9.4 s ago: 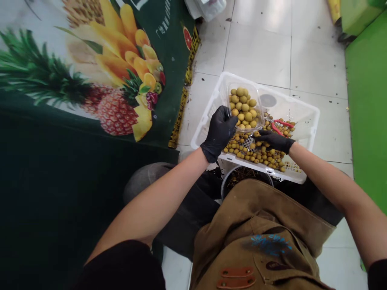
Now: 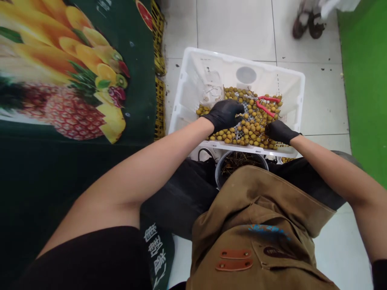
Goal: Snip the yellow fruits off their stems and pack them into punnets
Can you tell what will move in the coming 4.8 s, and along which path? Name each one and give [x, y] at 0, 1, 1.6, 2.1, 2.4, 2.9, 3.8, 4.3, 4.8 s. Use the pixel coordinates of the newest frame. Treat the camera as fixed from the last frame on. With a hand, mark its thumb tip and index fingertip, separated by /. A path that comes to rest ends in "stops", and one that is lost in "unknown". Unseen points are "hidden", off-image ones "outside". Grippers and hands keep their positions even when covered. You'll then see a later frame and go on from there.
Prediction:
small cluster of yellow fruits: [241, 117] [243, 95] [227, 94] [208, 86] [210, 91] stops
thin brown fruit stem: hidden [254, 99] [263, 90] [272, 104] [250, 153] hidden hidden hidden hidden
single yellow fruit: hidden hidden hidden hidden hidden hidden [246, 119] [250, 115] [210, 81]
left hand: [241, 116]/[243, 113] [254, 85]/[250, 91] [228, 62]/[234, 92] [211, 71]/[209, 77] [206, 94]/[206, 92] [217, 106]/[217, 104] [249, 127]/[250, 121] [260, 117]/[252, 120] [216, 83]/[213, 83]
right hand: [267, 133]/[267, 135] [248, 93]/[253, 106] [259, 92]/[264, 102] [250, 101]/[261, 112] [248, 151]/[251, 156] [254, 145]/[249, 144] [246, 122]/[248, 123] [249, 119]/[255, 125] [265, 117]/[262, 111]

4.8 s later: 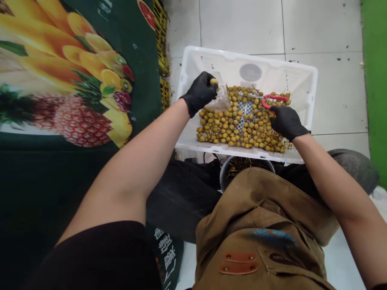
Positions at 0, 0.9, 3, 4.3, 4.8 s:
a few yellow fruits: hidden [241, 116] [212, 82] hidden hidden
left hand: [219, 83]/[216, 83] [237, 123]/[241, 114] [223, 74]/[215, 73] [251, 155]/[252, 151] [257, 157]/[254, 150]
right hand: [272, 118]/[269, 111] [253, 142]/[250, 122] [264, 133]/[265, 126] unknown

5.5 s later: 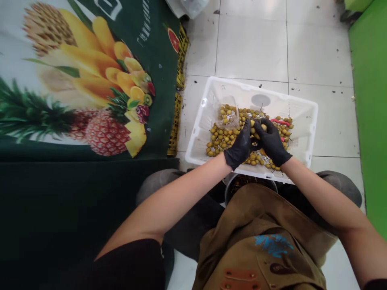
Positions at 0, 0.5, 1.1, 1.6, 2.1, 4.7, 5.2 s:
sprig of yellow fruits: [256, 129] [251, 132] [250, 136] [251, 141] [254, 149] hidden hidden
left hand: [250, 116]/[262, 123] [236, 123]/[253, 120] [239, 119]/[251, 121] [242, 127]/[253, 127] [258, 133]/[260, 133] [250, 167]/[253, 167] [247, 151]/[241, 153]
right hand: [253, 121]/[255, 126] [260, 121]/[253, 127] [254, 127]/[249, 133] [267, 123]/[256, 126] [260, 133]/[257, 137] [243, 163]/[243, 158] unknown

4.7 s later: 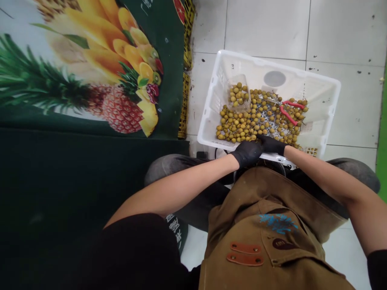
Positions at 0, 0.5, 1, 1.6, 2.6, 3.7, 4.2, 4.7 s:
yellow fruit with a short stem: hidden hidden hidden hidden hidden hidden [270, 114] [262, 112]
left hand: [258, 151]/[261, 151] [256, 134]/[249, 136] [261, 116]/[256, 118] [275, 119]/[270, 113] [280, 110]/[262, 118] [267, 116]/[266, 119] [270, 109]/[264, 117] [260, 109]/[256, 117]

